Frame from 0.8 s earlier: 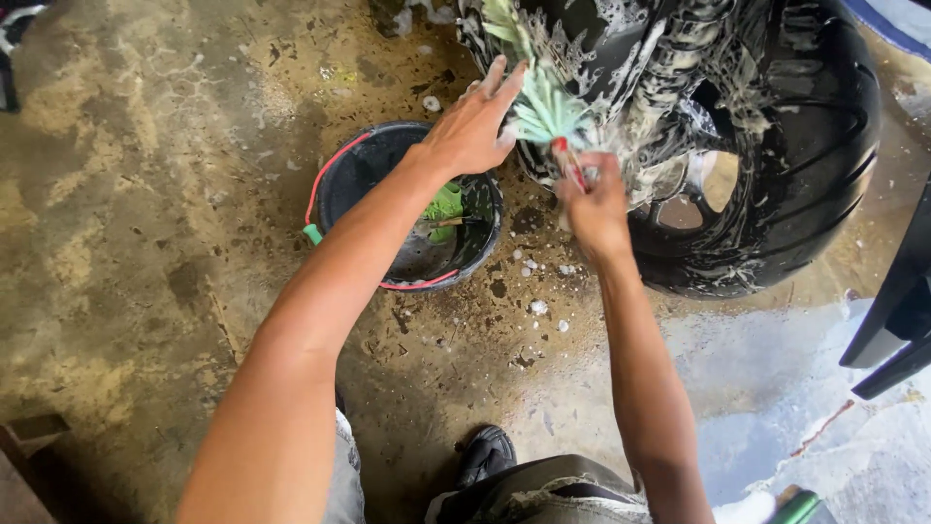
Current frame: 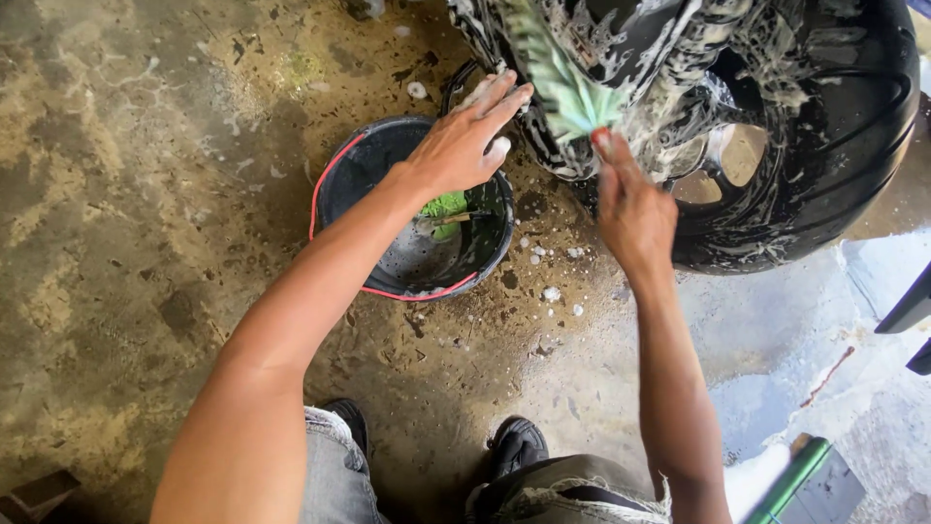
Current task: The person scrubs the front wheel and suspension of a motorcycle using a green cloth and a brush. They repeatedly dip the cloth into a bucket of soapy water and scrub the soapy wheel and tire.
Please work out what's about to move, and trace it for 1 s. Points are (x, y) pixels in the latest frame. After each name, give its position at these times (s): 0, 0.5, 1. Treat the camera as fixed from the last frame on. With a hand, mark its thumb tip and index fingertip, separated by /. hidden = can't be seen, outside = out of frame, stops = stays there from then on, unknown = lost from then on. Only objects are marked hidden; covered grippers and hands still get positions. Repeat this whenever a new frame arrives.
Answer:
pale green fluffy brush with red handle: (569, 82) (548, 81) (545, 105)
left hand: (491, 145)/(528, 85) (489, 148)/(503, 79) (368, 176)/(403, 151)
right hand: (617, 168)/(624, 142) (590, 167)/(595, 137) (584, 202)/(591, 173)

